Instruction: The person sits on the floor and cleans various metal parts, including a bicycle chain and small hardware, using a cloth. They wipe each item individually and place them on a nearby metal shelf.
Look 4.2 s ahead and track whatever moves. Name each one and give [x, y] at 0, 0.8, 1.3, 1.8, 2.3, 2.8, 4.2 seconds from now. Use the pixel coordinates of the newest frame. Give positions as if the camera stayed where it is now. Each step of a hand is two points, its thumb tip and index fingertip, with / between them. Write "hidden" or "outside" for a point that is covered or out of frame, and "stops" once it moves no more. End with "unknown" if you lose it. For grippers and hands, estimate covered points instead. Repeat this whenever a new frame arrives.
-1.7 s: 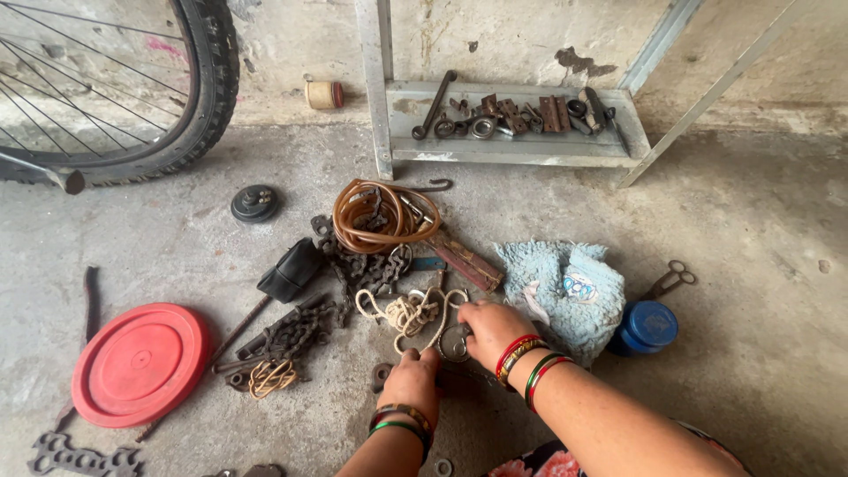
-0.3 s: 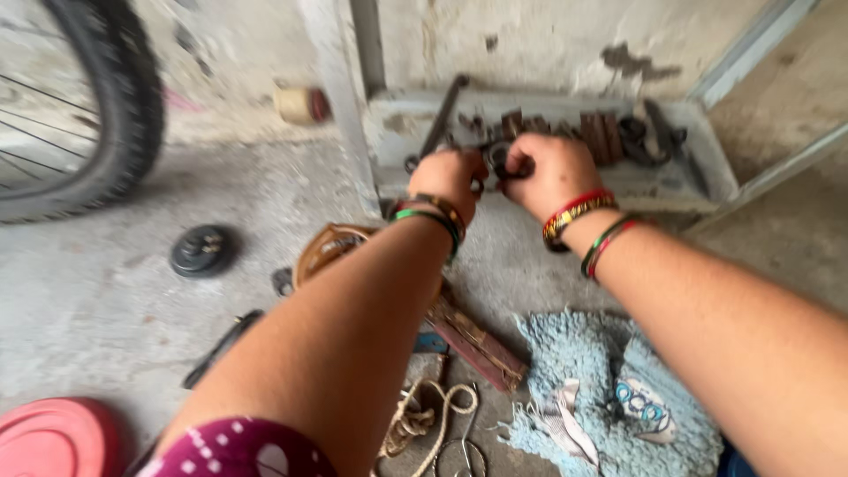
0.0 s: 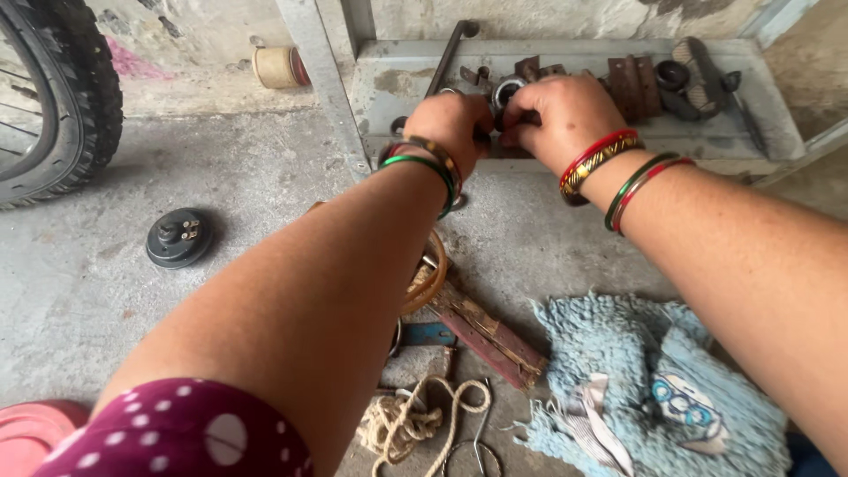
light blue cloth: [649, 391] [649, 391] [649, 391] [586, 391] outside outside outside
small dark metal ring: [514, 122] [510, 119] [478, 124] stops
small rusty metal fitting: [482, 133] [445, 116] [445, 116] [445, 116] [445, 116] hidden hidden
left hand: [477, 143]/[484, 124] [420, 130]/[452, 81] [228, 250]/[277, 200] [150, 469]/[175, 429] outside/[167, 464] outside outside
right hand: [509, 136]/[510, 120] [507, 150]/[496, 103] [573, 323]/[554, 249] outside/[608, 356] outside/[527, 475] outside [467, 439]/[445, 449]

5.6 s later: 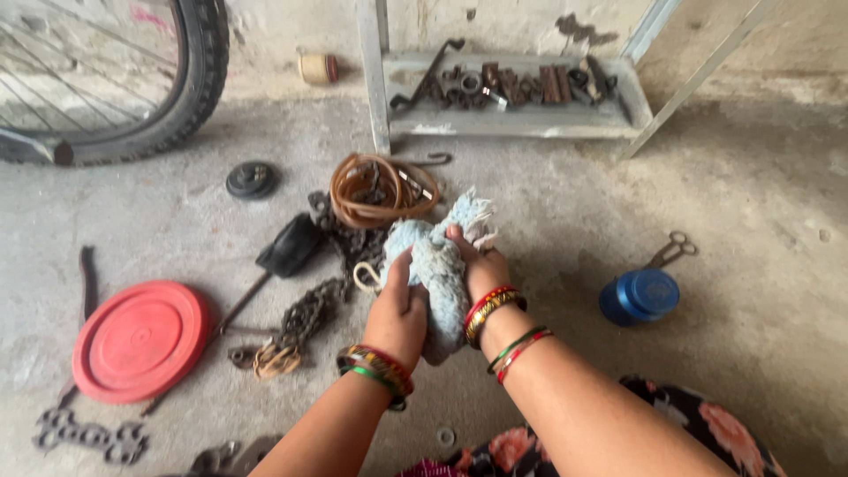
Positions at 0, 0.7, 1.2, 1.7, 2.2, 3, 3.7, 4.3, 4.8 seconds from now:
light blue cloth: [437, 276] [520, 229] [482, 274] stops
bicycle chain: [313, 313] [313, 313] [313, 313] [313, 313] [313, 313] [313, 313] [321, 301] [365, 284] [421, 241]
flat rusty metal tool: hidden [432, 198] [451, 65] [450, 66] [448, 70] [442, 77] stops
left hand: [419, 288]/[410, 245] [375, 224]/[401, 162] [424, 87]/[418, 58] [441, 67]/[435, 69] [432, 85]/[430, 75] [325, 177]/[338, 147] [296, 289]/[293, 256] [324, 249]/[288, 218] [309, 71]/[271, 37]
right hand: [452, 231]/[446, 250] [537, 188]/[529, 211] [497, 124]/[489, 93] [470, 84]/[472, 61] [450, 77]/[454, 76] [416, 164]/[410, 123] [357, 319]/[340, 287] [372, 388]/[366, 326] [427, 370]/[424, 365]

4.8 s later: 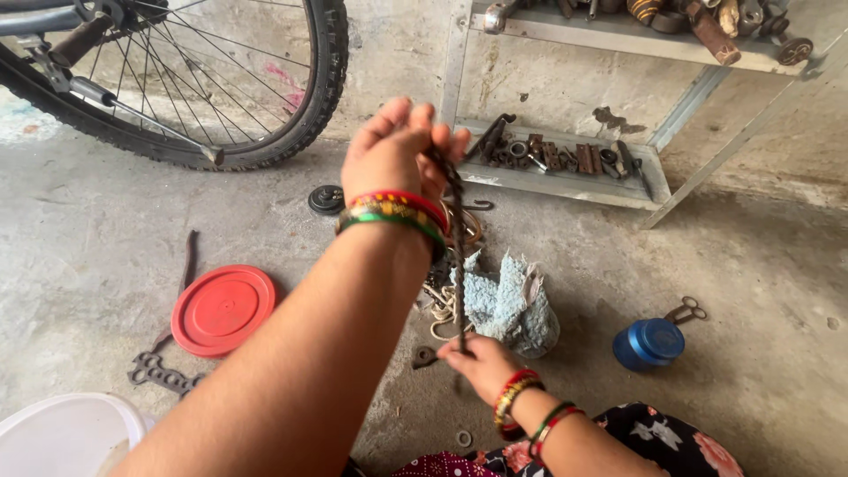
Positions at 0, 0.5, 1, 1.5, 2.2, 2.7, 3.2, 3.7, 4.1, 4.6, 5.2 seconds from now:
bicycle chain: [458, 252] [463, 279] [475, 236] [446, 264] [432, 261] [426, 246] [413, 244] [417, 250] [427, 258] [436, 243] [440, 276]
left hand: [421, 128]/[400, 108] [415, 240]/[400, 226] [471, 256]/[465, 238] [448, 291]/[443, 270] [434, 276]/[423, 236] [428, 275]/[435, 265] [406, 253]/[416, 231] [422, 270]/[394, 205] [439, 291]/[432, 262] [431, 262]/[439, 256] [436, 293]/[436, 279]
right hand: [448, 359]/[446, 356] [513, 238]/[521, 234] [495, 236]/[487, 218] [462, 257]/[459, 247] [445, 274]/[435, 252] [449, 241]/[447, 234] [433, 261]/[431, 260] [431, 259]/[426, 246] [448, 249]/[443, 242] [460, 257]/[458, 249] [439, 294]/[433, 266]

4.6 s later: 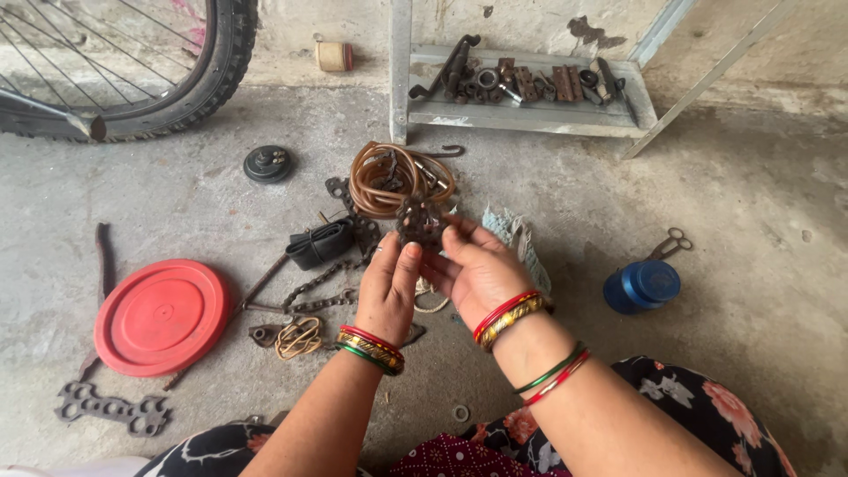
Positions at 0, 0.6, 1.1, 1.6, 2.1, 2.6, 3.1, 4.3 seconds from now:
bicycle chain: [420, 223] [430, 265] [431, 272] [422, 253] [440, 277] [436, 273] [449, 255] [434, 279]
left hand: [415, 247]/[423, 235] [424, 281]/[422, 262] [442, 301]/[420, 234] [447, 270]/[442, 240] [446, 302]/[408, 213] [444, 325]/[409, 274] [427, 263]/[413, 243] [431, 292]/[411, 215]
right hand: [450, 233]/[446, 223] [431, 287]/[418, 251] [456, 269]/[446, 258] [443, 274]/[437, 263] [443, 288]/[435, 250] [464, 273]/[455, 257] [486, 255]/[482, 237] [444, 288]/[434, 265]

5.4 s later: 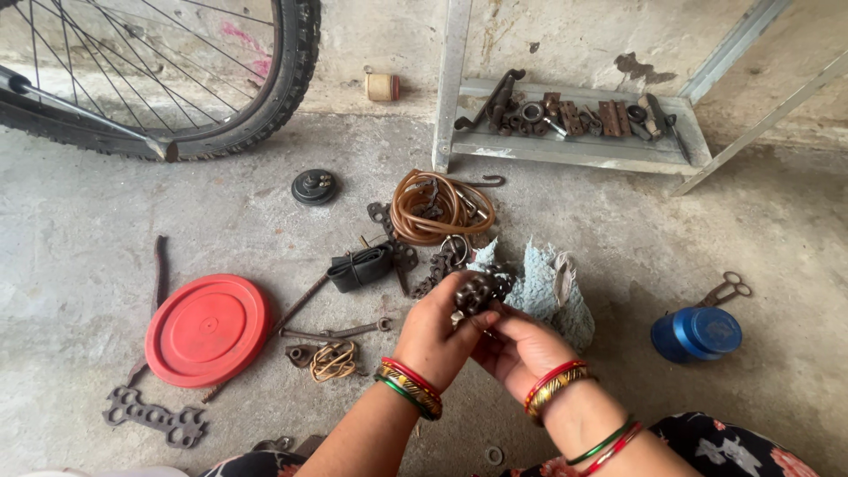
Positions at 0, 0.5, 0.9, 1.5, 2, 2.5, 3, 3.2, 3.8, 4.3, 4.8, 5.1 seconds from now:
bicycle chain: [481, 291] [484, 313] [497, 282] [505, 274] [488, 284] [479, 312] [487, 275] [487, 275] [507, 262] [532, 263] [489, 287] [485, 287]
left hand: [492, 316]/[477, 278] [478, 324]/[468, 251] [467, 290]/[453, 282] [508, 320]/[483, 271] [487, 303]/[474, 291] [485, 339]/[467, 279] [488, 308]/[461, 278] [489, 308]/[449, 282] [484, 301]/[468, 265] [480, 297]/[468, 260] [488, 305]/[472, 265] [485, 290]/[459, 265]
right hand: [489, 311]/[484, 303] [505, 324]/[480, 278] [531, 298]/[523, 271] [528, 272]/[526, 249] [501, 294]/[501, 270] [495, 326]/[481, 289] [511, 280]/[508, 253] [511, 277]/[504, 251] [539, 262]/[530, 250] [558, 263]/[549, 253] [516, 297]/[505, 292] [511, 294]/[505, 287]

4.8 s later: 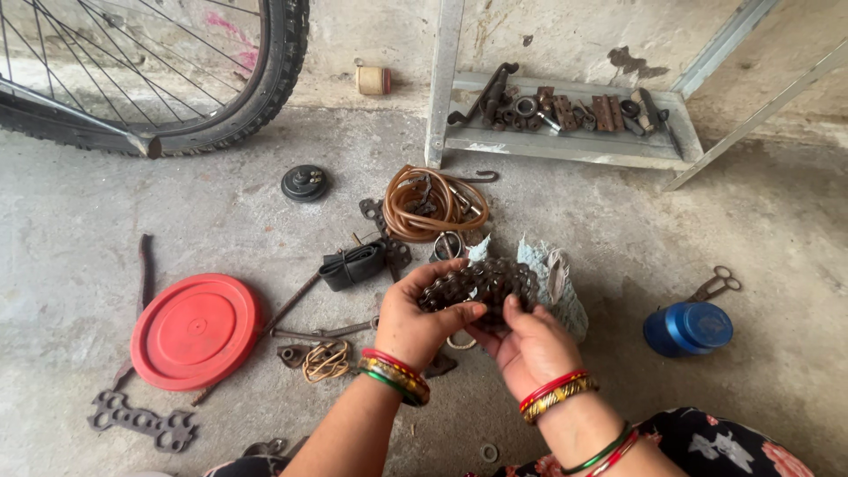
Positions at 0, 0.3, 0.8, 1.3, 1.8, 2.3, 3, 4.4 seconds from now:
bicycle chain: [484, 288] [480, 288] [534, 278] [540, 278] [543, 280] [525, 278] [502, 292] [490, 311]
left hand: [483, 306]/[466, 266] [479, 291]/[453, 265] [459, 301]/[450, 282] [458, 318]/[444, 266] [467, 304]/[455, 265] [462, 343]/[461, 247] [492, 332]/[460, 287] [481, 364]/[449, 334]
right hand: [510, 297]/[499, 293] [506, 294]/[499, 287] [561, 274]/[553, 264] [562, 276]/[555, 271] [567, 276]/[561, 270] [543, 267]/[535, 263] [525, 288]/[517, 285] [509, 300]/[500, 275]

